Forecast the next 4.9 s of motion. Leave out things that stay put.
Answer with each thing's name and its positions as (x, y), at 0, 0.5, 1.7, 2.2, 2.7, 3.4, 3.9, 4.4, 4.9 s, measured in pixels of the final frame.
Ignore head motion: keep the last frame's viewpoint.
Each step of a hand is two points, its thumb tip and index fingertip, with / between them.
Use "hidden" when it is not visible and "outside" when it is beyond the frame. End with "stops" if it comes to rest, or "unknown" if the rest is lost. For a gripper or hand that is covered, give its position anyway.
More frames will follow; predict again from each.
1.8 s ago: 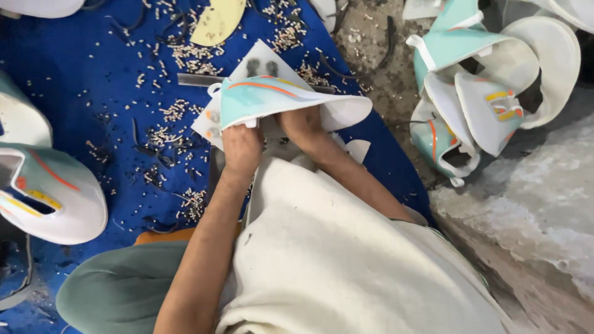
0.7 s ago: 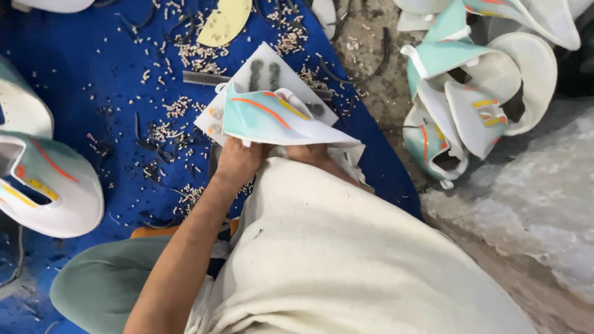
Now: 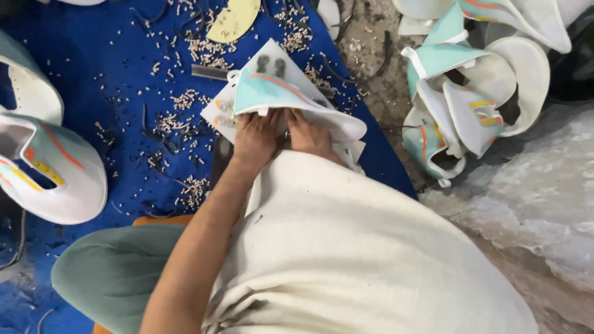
white and teal shoe upper: (288, 102) (304, 91) (262, 100) (274, 47) (271, 57) (264, 85) stops
flat metal bar with wrapped handle: (221, 165) (221, 165) (221, 165) (221, 165) (221, 165) (219, 175) (211, 196) (188, 217) (173, 129)
small metal hole punch: hidden hidden (333, 106) (317, 84) (306, 68) (327, 65) (276, 80) (265, 97) (290, 58)
left hand: (278, 133)/(278, 105) (289, 141)/(287, 110) (226, 113)/(229, 92) (247, 83)/(249, 60) (235, 98)/(251, 75) (245, 202)/(234, 171) (229, 226)/(202, 197) (246, 190)/(219, 165) (242, 186)/(206, 164)
right hand: (289, 135)/(287, 101) (292, 123)/(287, 99) (310, 133)/(304, 78) (310, 56)/(291, 35) (307, 78)/(290, 54) (316, 79)/(313, 75) (269, 81)/(268, 80) (264, 100)/(255, 90) (286, 58)/(281, 63)

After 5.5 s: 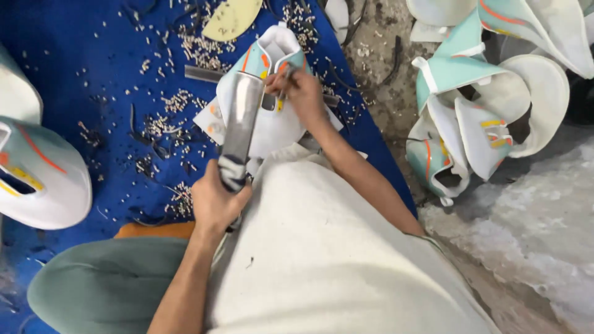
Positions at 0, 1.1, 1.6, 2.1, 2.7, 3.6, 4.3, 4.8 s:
flat metal bar with wrapped handle: (238, 148) (253, 124) (224, 156) (142, 223) (159, 161) (137, 265) (227, 135) (232, 127)
small metal hole punch: (285, 80) hidden (277, 66) (293, 45) (259, 77) (260, 76) (264, 66) (268, 54)
left hand: (250, 180)/(228, 168) (254, 177)/(236, 161) (257, 162)/(224, 134) (245, 173)/(205, 154) (219, 203)/(188, 187) (236, 195)/(198, 179) (245, 165)/(222, 157) (247, 158)/(222, 138)
right hand: (279, 81)/(274, 80) (273, 74)/(271, 68) (272, 65)/(271, 60) (285, 44)/(282, 46) (253, 75)/(253, 78) (251, 81)/(251, 81) (260, 69)/(255, 63) (265, 59)/(261, 54)

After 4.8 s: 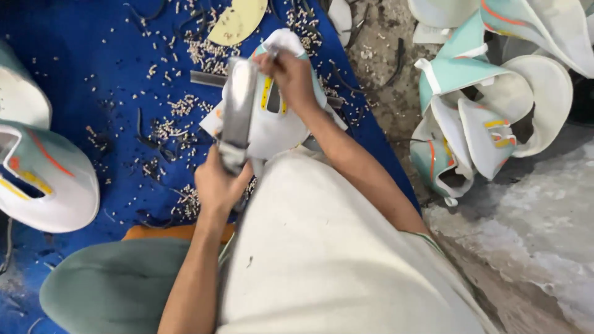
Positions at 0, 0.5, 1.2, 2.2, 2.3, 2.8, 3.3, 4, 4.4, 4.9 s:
white and teal shoe upper: (272, 98) (272, 98) (272, 98) outside hidden hidden hidden hidden hidden hidden
white and teal shoe upper: (466, 74) (466, 74) (466, 74) (466, 74) (484, 88) (235, 124) (289, 15) (279, 101) (277, 95) (277, 95)
flat metal bar with wrapped handle: (237, 128) (248, 118) (224, 142) (232, 214) (232, 214) (232, 214) (232, 214) (232, 214) (231, 202) (209, 197)
small metal hole punch: (273, 58) (277, 56) (284, 54) (462, 109) (451, 102) (288, 174) (296, 162) (306, 148) (310, 87) (275, 85)
left hand: (252, 159)/(227, 139) (257, 155)/(234, 142) (242, 172)/(222, 160) (161, 61)/(152, 59) (183, 124)/(179, 123) (218, 159)/(207, 141) (242, 28)/(246, 17) (265, 174)/(272, 140) (240, 228)/(214, 194) (223, 223)/(193, 194)
right hand: (270, 62)/(266, 57) (272, 59)/(271, 57) (286, 49)/(281, 55) (452, 104)/(503, 91) (440, 92)/(498, 91) (290, 173)/(281, 159) unknown

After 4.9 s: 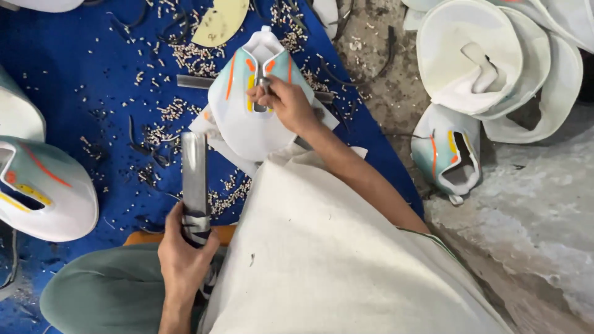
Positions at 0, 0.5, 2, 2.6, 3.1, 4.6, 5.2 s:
flat metal bar with wrapped handle: (196, 206) (248, 152) (149, 118) (152, 116) (236, 131) (225, 154) (219, 148)
small metal hole punch: (264, 86) hidden (279, 52) (283, 50) (299, 39) hidden (256, 79)
left hand: (215, 229)/(183, 201) (254, 189)/(233, 178) (245, 183)/(210, 162) (242, 181)/(201, 157) (254, 165)/(231, 153) (239, 184)/(221, 178) (238, 175)/(218, 166)
right hand: (262, 95)/(264, 95) (276, 110)/(265, 101) (276, 47)/(273, 49) (278, 41)/(276, 43) (290, 36)/(283, 45) (246, 107)/(240, 101) (250, 86)/(246, 83)

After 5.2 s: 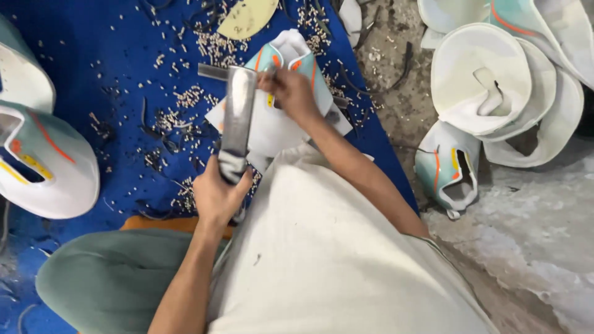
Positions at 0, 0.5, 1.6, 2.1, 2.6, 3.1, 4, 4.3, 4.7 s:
white and teal shoe upper: (277, 96) (277, 96) (277, 96) (277, 96) (277, 96) (293, 77) hidden hidden hidden
white and teal shoe upper: (481, 78) (481, 78) (481, 78) (481, 78) (481, 78) (485, 75) (281, 104) (302, 10) (293, 95)
flat metal bar with wrapped handle: (236, 139) (245, 133) (245, 119) (159, 208) (224, 209) (233, 217) stops
small metal hole punch: (272, 76) hidden (270, 59) (266, 48) (363, 78) (496, 110) (337, 97) (350, 26) (317, 151)
left hand: (249, 169)/(229, 158) (251, 164)/(231, 158) (251, 152)/(231, 137) (246, 153)/(213, 133) (220, 227)/(190, 221) (249, 65)/(230, 57) (252, 100)/(249, 90) (262, 38)/(275, 19) (257, 153)/(281, 133)
right hand: (265, 82)/(261, 79) (267, 78)/(262, 71) (266, 58)/(265, 52) (262, 50)/(261, 48) (372, 69)/(363, 60) (484, 99)/(502, 93) (309, 112)/(312, 86) (328, 31)/(327, 7) (321, 153)/(308, 120)

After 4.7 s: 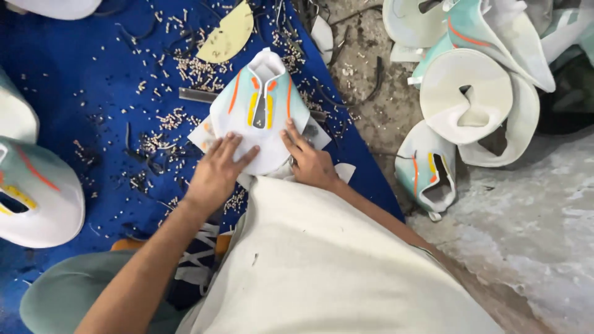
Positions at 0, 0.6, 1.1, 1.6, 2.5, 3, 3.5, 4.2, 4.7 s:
flat metal bar with wrapped handle: (197, 260) (208, 220) (187, 216) (229, 175) (182, 151) (220, 150) (229, 157) (216, 154) (243, 145)
small metal hole punch: (293, 162) (262, 100) (259, 99) (269, 104) (273, 75) (277, 72) (286, 67) (284, 65) (280, 71)
left hand: (232, 170)/(255, 148) (210, 246)/(187, 212) (206, 246)/(170, 211) (242, 200)/(221, 184) (232, 202)/(197, 187) (241, 192)/(217, 179) (244, 186)/(225, 174) (241, 189)/(216, 172) (249, 175)/(224, 156)
right hand: (298, 163)/(281, 133) (255, 99)/(250, 95) (256, 107)/(257, 110) (267, 114)/(260, 110) (274, 70)/(270, 75) (272, 69)/(265, 78) (276, 64)/(270, 71) (287, 50)/(277, 57) (282, 68)/(275, 63)

